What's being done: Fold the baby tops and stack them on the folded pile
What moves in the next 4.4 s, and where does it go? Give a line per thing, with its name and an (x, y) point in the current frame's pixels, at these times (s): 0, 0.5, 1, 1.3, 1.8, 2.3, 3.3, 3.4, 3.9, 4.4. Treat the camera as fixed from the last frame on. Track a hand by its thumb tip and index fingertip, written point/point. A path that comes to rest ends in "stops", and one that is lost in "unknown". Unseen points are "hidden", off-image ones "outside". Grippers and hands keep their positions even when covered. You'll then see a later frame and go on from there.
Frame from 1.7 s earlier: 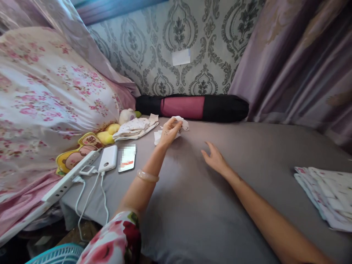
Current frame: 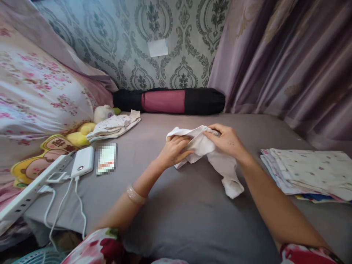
white long-sleeved baby top: (206, 147) (209, 145) (193, 150) (191, 154) (192, 153) (190, 155) (187, 120) (187, 118) (190, 112) (184, 108)
left hand: (193, 153)/(193, 144) (179, 141)/(179, 138) (164, 130)/(163, 133) (172, 142)/(172, 141) (175, 137)/(170, 141) (170, 137)/(169, 139) (154, 82)/(151, 84) (153, 78)/(150, 80) (161, 74)/(158, 76) (162, 73)/(159, 77)
right hand: (204, 132)/(203, 130) (218, 124)/(220, 125) (214, 133)/(213, 136) (208, 139)/(207, 140) (213, 137)/(212, 139) (214, 141)/(211, 141) (223, 92)/(223, 95) (222, 87)/(223, 91) (218, 76)/(216, 79) (221, 73)/(220, 78)

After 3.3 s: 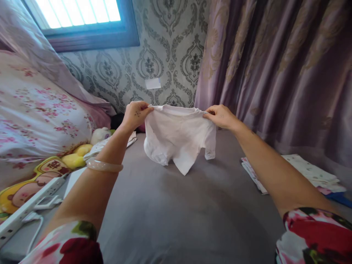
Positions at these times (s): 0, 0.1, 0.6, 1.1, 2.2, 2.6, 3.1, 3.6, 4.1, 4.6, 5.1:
white long-sleeved baby top: (178, 136) (178, 134) (180, 129) (175, 127) (177, 132) (178, 154) (184, 169) (184, 172) (181, 165) (181, 167) (181, 161)
left hand: (153, 109)/(150, 111) (152, 107)/(149, 108) (157, 104)/(155, 105) (158, 103)/(156, 106) (148, 107)/(148, 109) (145, 112)/(144, 114) (162, 140)/(163, 142) (163, 142)/(163, 143) (164, 140)/(164, 141) (167, 141)/(164, 141) (155, 154)/(153, 154)
right hand: (201, 115)/(203, 117) (200, 112)/(202, 114) (197, 105)/(197, 107) (199, 103)/(199, 105) (201, 109)/(202, 111) (198, 115)/(201, 116) (194, 140)/(194, 140) (193, 143)/(193, 144) (190, 140)/(191, 140) (185, 140)/(187, 139) (209, 151)/(212, 154)

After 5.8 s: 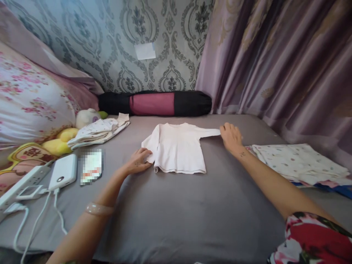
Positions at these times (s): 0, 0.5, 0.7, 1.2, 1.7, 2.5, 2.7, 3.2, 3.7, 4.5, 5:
left hand: (151, 163)/(152, 155) (148, 148)/(147, 152) (147, 148)/(146, 153) (143, 145)/(142, 145) (122, 127)/(120, 125) (122, 135)/(121, 132) (124, 135)/(122, 130) (152, 128)/(154, 128) (152, 127)/(151, 125) (158, 175)/(155, 164) (154, 166)/(158, 161)
right hand: (223, 136)/(220, 133) (232, 134)/(230, 132) (227, 135)/(227, 134) (222, 132)/(219, 131) (199, 132)/(197, 130) (197, 133)/(198, 129) (197, 133)/(197, 129) (194, 126)/(194, 127) (195, 126)/(195, 124) (202, 174)/(199, 158) (204, 169)/(198, 160)

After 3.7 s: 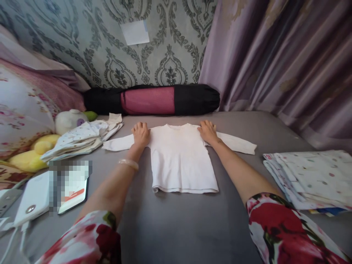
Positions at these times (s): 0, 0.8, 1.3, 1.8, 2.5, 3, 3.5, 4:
left hand: (149, 131)/(147, 127) (158, 198)/(154, 181) (153, 185)/(157, 176) (140, 189)/(147, 187) (149, 149)/(146, 152) (150, 146)/(145, 145) (148, 146)/(147, 143) (152, 149)/(146, 147)
right hand: (200, 127)/(200, 124) (214, 195)/(209, 173) (216, 188)/(208, 175) (222, 187)/(207, 182) (223, 190)/(217, 193) (222, 190)/(216, 194) (223, 191)/(216, 194) (219, 177)/(212, 177)

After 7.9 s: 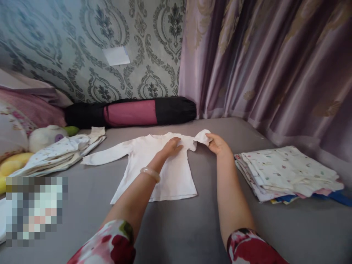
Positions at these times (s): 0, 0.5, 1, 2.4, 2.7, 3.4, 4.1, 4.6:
left hand: (182, 146)/(182, 139) (187, 149)/(183, 138) (188, 150)/(184, 136) (144, 143)/(146, 142) (139, 140)/(146, 140) (146, 142)/(152, 141) (150, 150)/(151, 142) (150, 150)/(149, 142)
right hand: (205, 135)/(205, 132) (210, 128)/(211, 125) (205, 126)/(203, 122) (167, 130)/(170, 127) (152, 139)/(152, 137) (153, 144)/(153, 145) (164, 146)/(169, 139) (177, 142)/(182, 136)

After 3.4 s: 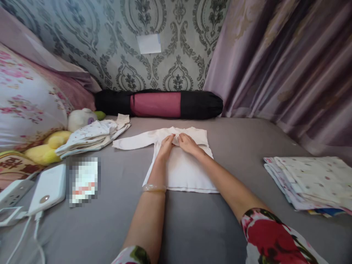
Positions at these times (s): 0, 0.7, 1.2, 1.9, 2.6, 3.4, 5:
left hand: (173, 134)/(177, 134) (174, 142)/(174, 135) (173, 143)/(173, 135) (177, 144)/(176, 139) (177, 143)/(174, 137) (167, 140)/(166, 137) unknown
right hand: (178, 137)/(176, 138) (188, 140)/(192, 134) (200, 138)/(205, 133) (192, 136)/(199, 131) (185, 135)/(189, 129) (179, 137)/(181, 130) (151, 134)/(151, 133)

